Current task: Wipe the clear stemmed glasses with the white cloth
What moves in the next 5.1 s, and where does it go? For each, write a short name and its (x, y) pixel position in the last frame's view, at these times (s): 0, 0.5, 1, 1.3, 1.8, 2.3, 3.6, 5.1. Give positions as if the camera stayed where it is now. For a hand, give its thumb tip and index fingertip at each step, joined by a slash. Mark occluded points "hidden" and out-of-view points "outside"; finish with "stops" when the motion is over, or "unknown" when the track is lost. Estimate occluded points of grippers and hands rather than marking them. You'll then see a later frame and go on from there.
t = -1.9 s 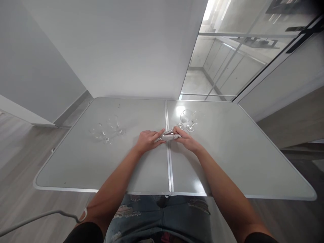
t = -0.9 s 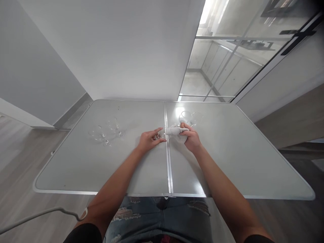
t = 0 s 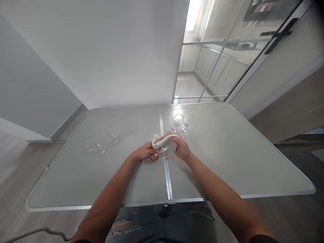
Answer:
clear stemmed glass: (161, 151) (158, 148) (160, 142) (157, 133) (158, 141) (158, 134) (160, 136) (161, 141)
white cloth: (163, 140) (160, 142) (163, 137) (165, 132) (160, 135) (165, 137) (166, 136) (165, 139)
left hand: (159, 148)/(159, 155) (159, 151)/(154, 152) (154, 146)/(157, 148) (153, 137)/(156, 139) (158, 142)/(156, 149) (153, 137)/(156, 140) (156, 138)/(160, 142) (159, 141)/(156, 148)
right hand: (169, 138)/(163, 140) (167, 157)/(160, 156) (170, 135)/(161, 136) (165, 139)/(162, 128) (161, 145)/(154, 136) (167, 135)/(162, 137) (169, 134)/(162, 127) (163, 140)/(158, 131)

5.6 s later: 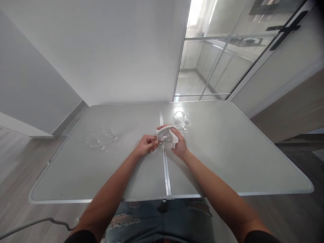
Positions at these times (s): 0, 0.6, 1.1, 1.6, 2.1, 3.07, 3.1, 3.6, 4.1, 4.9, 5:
clear stemmed glass: (164, 138) (158, 133) (165, 138) (164, 138) (165, 134) (163, 130) (164, 129) (165, 137) (156, 135) (151, 132) (150, 132)
white cloth: (170, 135) (166, 133) (170, 137) (166, 133) (162, 141) (158, 141) (159, 139) (166, 134) (160, 134) (159, 141) (159, 144)
left hand: (159, 141)/(161, 145) (156, 134)/(156, 138) (161, 140)/(156, 148) (160, 142)/(159, 146) (162, 148)/(155, 151) (159, 143)/(156, 147) (160, 143)/(157, 148) (159, 141)/(159, 146) (157, 135)/(156, 133) (151, 132)/(154, 128) (151, 133)/(155, 128)
right hand: (173, 127)/(161, 128) (170, 130)/(166, 122) (173, 130)/(165, 127) (171, 133)/(163, 128) (160, 143)/(157, 143) (156, 142)/(151, 138) (156, 141)/(153, 139) (173, 125)/(165, 130) (168, 132)/(157, 135) (157, 140)/(157, 138) (160, 138)/(157, 141)

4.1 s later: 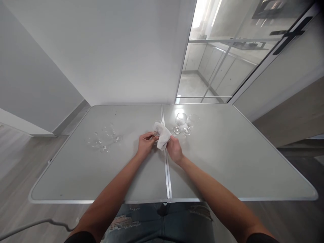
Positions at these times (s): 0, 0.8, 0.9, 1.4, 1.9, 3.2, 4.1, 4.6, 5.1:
clear stemmed glass: (157, 136) (152, 134) stops
white cloth: (163, 136) (161, 143) (161, 146) (160, 138) (160, 145) (164, 140) (163, 137) stops
left hand: (159, 136)/(158, 135) (153, 134)/(156, 130) (153, 135)/(157, 130) (155, 135)/(153, 128) (153, 134)/(155, 129) (152, 135)/(153, 126) stops
right hand: (171, 134)/(159, 136) (159, 142)/(159, 140) (162, 140)/(158, 143) (159, 143)/(159, 139) (159, 142)/(156, 141) (162, 138)/(161, 138) (160, 142)/(162, 139) stops

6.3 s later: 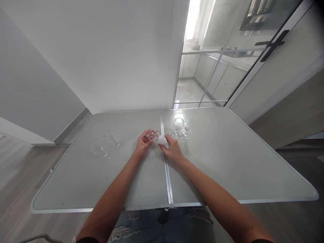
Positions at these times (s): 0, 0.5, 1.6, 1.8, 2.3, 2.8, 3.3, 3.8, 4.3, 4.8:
clear stemmed glass: (153, 136) (153, 137) (152, 136) (152, 137) (149, 135) (152, 136) (153, 136) (152, 135) (147, 133) (148, 133)
white cloth: (163, 141) (163, 146) (165, 144) (164, 141) (159, 148) (161, 148) (160, 146) (161, 143) (166, 137) (164, 138)
left hand: (153, 141)/(152, 131) (153, 141)/(153, 131) (152, 141)/(153, 132) (151, 141)/(152, 131) (147, 138)/(150, 130) (150, 140)/(153, 130) (151, 140)/(152, 130) (150, 140)/(152, 130) (146, 138)/(143, 128) (147, 138)/(145, 129)
right hand: (160, 145)/(161, 142) (159, 146)/(160, 143) (164, 137)/(163, 139) (160, 144)/(163, 141) (163, 143)/(159, 147) (160, 143)/(158, 145) (157, 145)/(158, 141) (157, 148)/(158, 143) (169, 134)/(166, 136) (164, 139)/(162, 139)

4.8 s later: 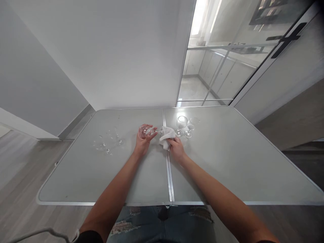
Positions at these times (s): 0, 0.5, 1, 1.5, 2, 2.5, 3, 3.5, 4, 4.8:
left hand: (150, 136)/(147, 126) (147, 134)/(146, 126) (149, 135)/(147, 127) (152, 137)/(149, 127) (150, 137)/(148, 127) (152, 139)/(154, 130) (152, 138)/(153, 129) (149, 134)/(149, 127) stops
right hand: (167, 137)/(165, 137) (165, 138)/(163, 139) (165, 139)/(164, 141) (167, 137)/(164, 140) (168, 138)/(166, 138) (172, 133)/(165, 131) (171, 135)/(168, 134) (168, 137)/(168, 129) (171, 138)/(166, 139) (168, 137)/(168, 129)

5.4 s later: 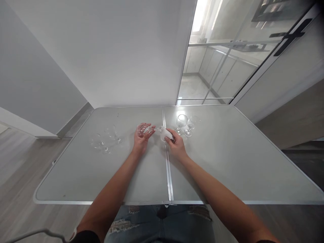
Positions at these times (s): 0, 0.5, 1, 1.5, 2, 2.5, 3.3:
clear stemmed glass: (148, 130) (150, 130) (151, 131) (151, 132) (151, 131) (155, 134) (153, 134)
white cloth: (167, 135) (168, 135) (169, 133) (169, 134) (168, 137) (165, 135) (159, 154)
left hand: (149, 133)/(146, 125) (150, 133)/(147, 125) (152, 135)/(149, 126) (152, 136)/(150, 127) (153, 135)/(149, 126) (161, 139)/(158, 130) (153, 133)/(153, 128)
right hand: (166, 137)/(166, 130) (168, 136)/(168, 129) (170, 135)/(170, 127) (169, 136)/(168, 129) (168, 137)/(166, 132) (166, 138)/(164, 129) (161, 152)/(157, 154)

